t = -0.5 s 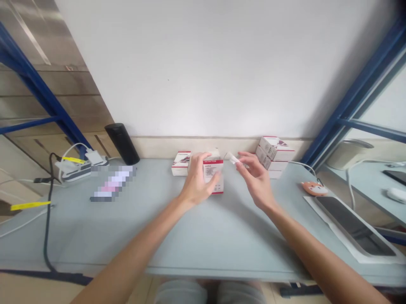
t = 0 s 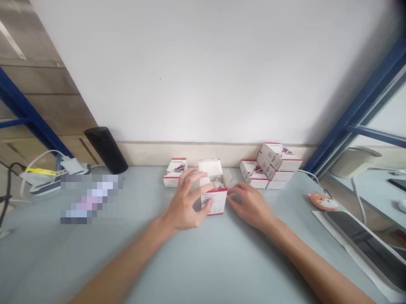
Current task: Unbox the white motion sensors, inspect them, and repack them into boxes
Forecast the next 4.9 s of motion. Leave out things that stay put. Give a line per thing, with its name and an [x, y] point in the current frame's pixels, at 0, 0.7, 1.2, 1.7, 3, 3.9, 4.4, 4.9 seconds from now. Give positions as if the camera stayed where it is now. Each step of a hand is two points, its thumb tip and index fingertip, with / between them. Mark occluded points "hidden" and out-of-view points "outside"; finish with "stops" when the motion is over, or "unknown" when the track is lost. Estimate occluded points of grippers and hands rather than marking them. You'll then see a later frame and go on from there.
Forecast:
red and white cardboard box: [214, 196] [207, 190] [204, 181] [208, 187] [221, 188] [209, 178] stops
white motion sensor: hidden hidden [203, 178] [218, 186] [236, 186] [238, 181] [215, 203] [213, 190]
clear plastic bag: hidden hidden [204, 177] [219, 185] [243, 182] [242, 180] [216, 200] [217, 179]
left hand: [209, 197]/[215, 188] [198, 199]/[216, 198] [200, 190]/[203, 179] [205, 196]/[214, 189] [213, 198]/[237, 190] [232, 203]/[230, 175] [211, 196]/[219, 191] [197, 185]/[218, 190]
right hand: [230, 194]/[227, 192] [235, 194]/[223, 190] [240, 183]/[241, 183] [238, 186]/[231, 184] [254, 171]/[256, 175] [253, 173]/[259, 180] [232, 186]/[230, 192] [223, 153]/[223, 161]

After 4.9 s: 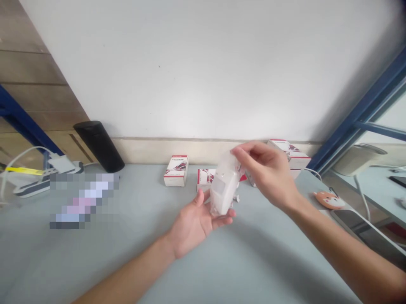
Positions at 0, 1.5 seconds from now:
white motion sensor: [223, 193] [226, 215]
left hand: [203, 187]/[226, 191] [214, 202]/[231, 197]
right hand: [234, 151]/[233, 160] [257, 164]/[256, 179]

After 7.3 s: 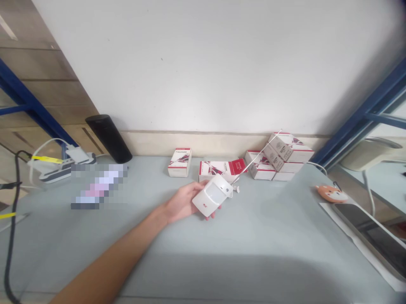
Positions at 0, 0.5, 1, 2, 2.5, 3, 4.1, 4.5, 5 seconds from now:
red and white cardboard box: [217, 170] [217, 170] [217, 170] [217, 170] [217, 170] [217, 170] [205, 169] [200, 168] [200, 168]
white motion sensor: [212, 196] [212, 196] [212, 191] [216, 198] [210, 188] [208, 183] [209, 182] [207, 183] [205, 180]
clear plastic bag: hidden hidden hidden hidden hidden hidden [232, 162] [229, 157] [236, 146]
left hand: [206, 186]/[221, 187] [205, 187]/[221, 188] [202, 182]/[220, 184] [207, 186]/[224, 192] [204, 180]/[218, 186] [199, 175]/[214, 179] [202, 177]/[212, 178] [200, 177]/[212, 177] [197, 175]/[209, 176]

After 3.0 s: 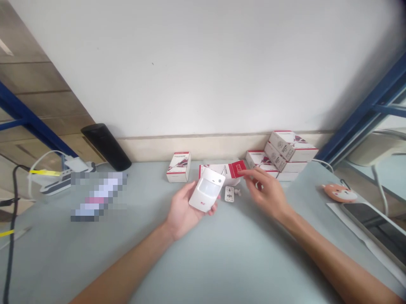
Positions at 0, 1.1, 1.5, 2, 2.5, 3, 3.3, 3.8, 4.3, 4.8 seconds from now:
red and white cardboard box: [221, 171] [204, 175] [199, 175] stops
clear plastic bag: hidden [232, 165] [229, 159] [235, 148] [240, 162] [242, 160] [238, 163] [238, 165] [236, 165] [233, 170]
left hand: [198, 182]/[214, 184] [200, 184]/[212, 184] [198, 184]/[211, 183] [195, 183]/[208, 182] [197, 184]/[212, 184] [200, 186]/[216, 185] [199, 185]/[213, 185] [201, 185]/[212, 186] [204, 187]/[213, 184] [204, 188]/[214, 186]
right hand: [247, 179]/[239, 173] [244, 183]/[233, 171] [244, 160]/[241, 157] [253, 150]/[253, 148] [259, 156]/[259, 154] [261, 154]/[260, 153] [260, 155]/[259, 152] [262, 155]/[260, 151] [261, 155]/[260, 152] [260, 159]/[258, 156]

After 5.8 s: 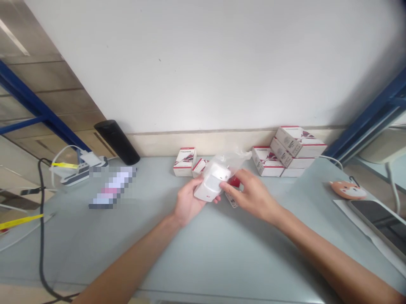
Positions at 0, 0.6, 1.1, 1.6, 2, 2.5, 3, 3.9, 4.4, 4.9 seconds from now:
white motion sensor: [212, 182] [217, 180] [239, 208] [234, 207] [238, 209] [239, 207] [238, 209] [224, 195] [229, 195] [235, 210]
clear plastic bag: [224, 167] [220, 169] [244, 205] [239, 195] [240, 201] [240, 202] [239, 205] [231, 197] [232, 194] [241, 207]
left hand: [203, 177]/[217, 177] [211, 183]/[215, 173] [240, 221]/[240, 193] [238, 222]/[237, 204] [241, 232]/[239, 201] [246, 230]/[240, 198] [241, 230]/[240, 200] [223, 198]/[232, 188] [231, 214]/[210, 171] [232, 227]/[234, 196]
right hand: [221, 183]/[225, 186] [220, 191]/[226, 178] [244, 217]/[245, 209] [243, 225]/[240, 215] [241, 230]/[239, 216] [239, 237]/[235, 202] [237, 232]/[229, 198] [257, 207]/[242, 195] [254, 195]/[258, 200] [256, 191]/[256, 200]

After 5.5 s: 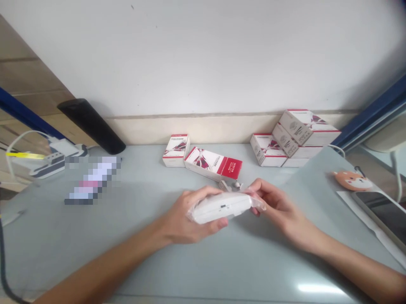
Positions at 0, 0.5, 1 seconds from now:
white motion sensor: [222, 207] [227, 204] [228, 191]
clear plastic bag: [226, 206] [223, 208] [225, 191]
left hand: [225, 223]/[225, 198] [215, 202]/[230, 183] [195, 200]/[225, 212]
right hand: [253, 196]/[250, 203] [254, 194]/[255, 205] [261, 195]/[260, 208]

